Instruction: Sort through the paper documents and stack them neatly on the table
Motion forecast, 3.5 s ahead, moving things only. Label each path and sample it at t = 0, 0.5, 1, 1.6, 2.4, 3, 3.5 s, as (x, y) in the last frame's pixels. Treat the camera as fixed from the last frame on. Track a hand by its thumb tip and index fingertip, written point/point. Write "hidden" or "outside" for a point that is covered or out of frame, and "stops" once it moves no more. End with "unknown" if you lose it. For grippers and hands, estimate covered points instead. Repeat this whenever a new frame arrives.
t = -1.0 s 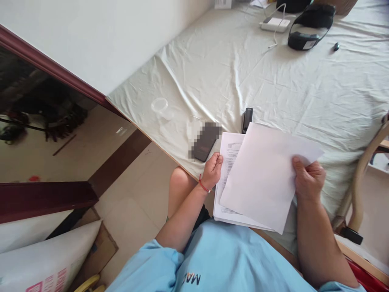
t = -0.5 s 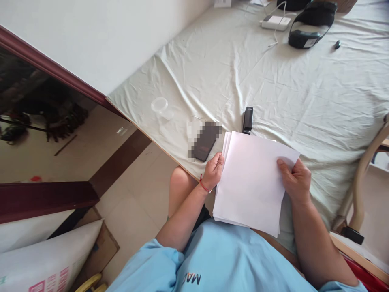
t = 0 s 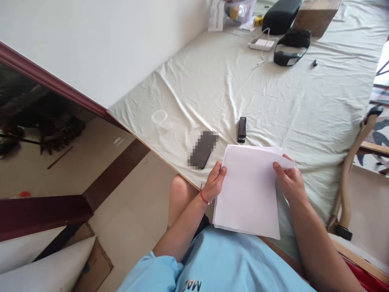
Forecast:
stack of white papers: (249, 191) (252, 198) (251, 207) (252, 207) (250, 196) (253, 182) (253, 181)
left hand: (226, 167)/(227, 171) (232, 171)/(233, 171) (231, 169)/(232, 173) (239, 162)/(236, 169) (230, 153)/(226, 164) (228, 156)/(231, 160) (230, 156)/(232, 160)
right hand: (274, 162)/(275, 156) (271, 155)/(272, 141) (247, 158)/(247, 164) (243, 160)/(232, 154) (249, 150)/(252, 158) (254, 139)/(255, 146) (252, 138)/(247, 128)

